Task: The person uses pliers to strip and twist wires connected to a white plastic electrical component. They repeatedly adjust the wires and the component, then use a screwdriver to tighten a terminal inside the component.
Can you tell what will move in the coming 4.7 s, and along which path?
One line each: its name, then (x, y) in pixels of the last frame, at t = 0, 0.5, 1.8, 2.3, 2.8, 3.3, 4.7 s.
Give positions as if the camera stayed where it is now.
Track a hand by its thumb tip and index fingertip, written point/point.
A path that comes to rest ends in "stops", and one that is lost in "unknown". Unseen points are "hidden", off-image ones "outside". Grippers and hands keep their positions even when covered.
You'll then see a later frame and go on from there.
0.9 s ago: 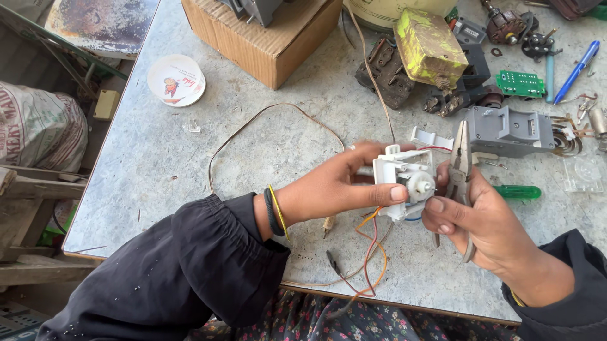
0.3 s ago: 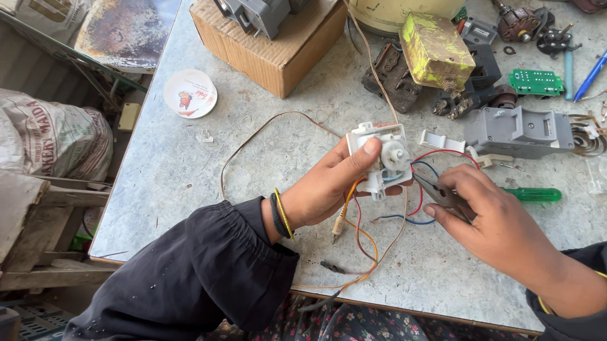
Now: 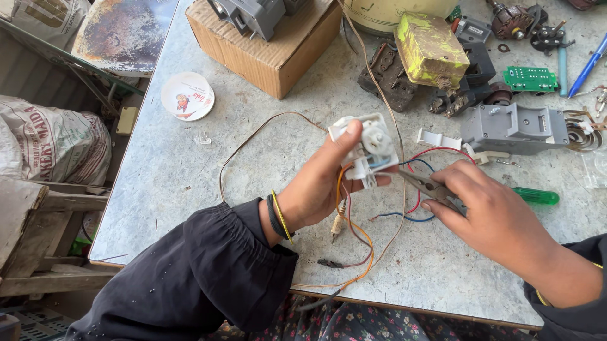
white plastic timer switch with colored wires: (366, 147) (359, 136) (364, 157) (356, 165) (358, 168) (358, 160) (360, 150)
metal needle-nose pliers: (434, 189) (419, 191) (416, 194) (447, 175) (451, 192) (429, 218) (412, 214)
left hand: (351, 126)/(380, 128) (343, 117)/(375, 124) (348, 154)/(383, 125) (320, 160)/(376, 125) (315, 160)/(380, 127) (343, 157)/(370, 119) (371, 140)/(376, 118)
right hand: (426, 207)/(436, 181) (438, 206)/(425, 177) (435, 210)/(435, 191) (456, 188)/(458, 168) (456, 216)/(442, 203) (426, 254)/(423, 225) (417, 235)/(414, 205)

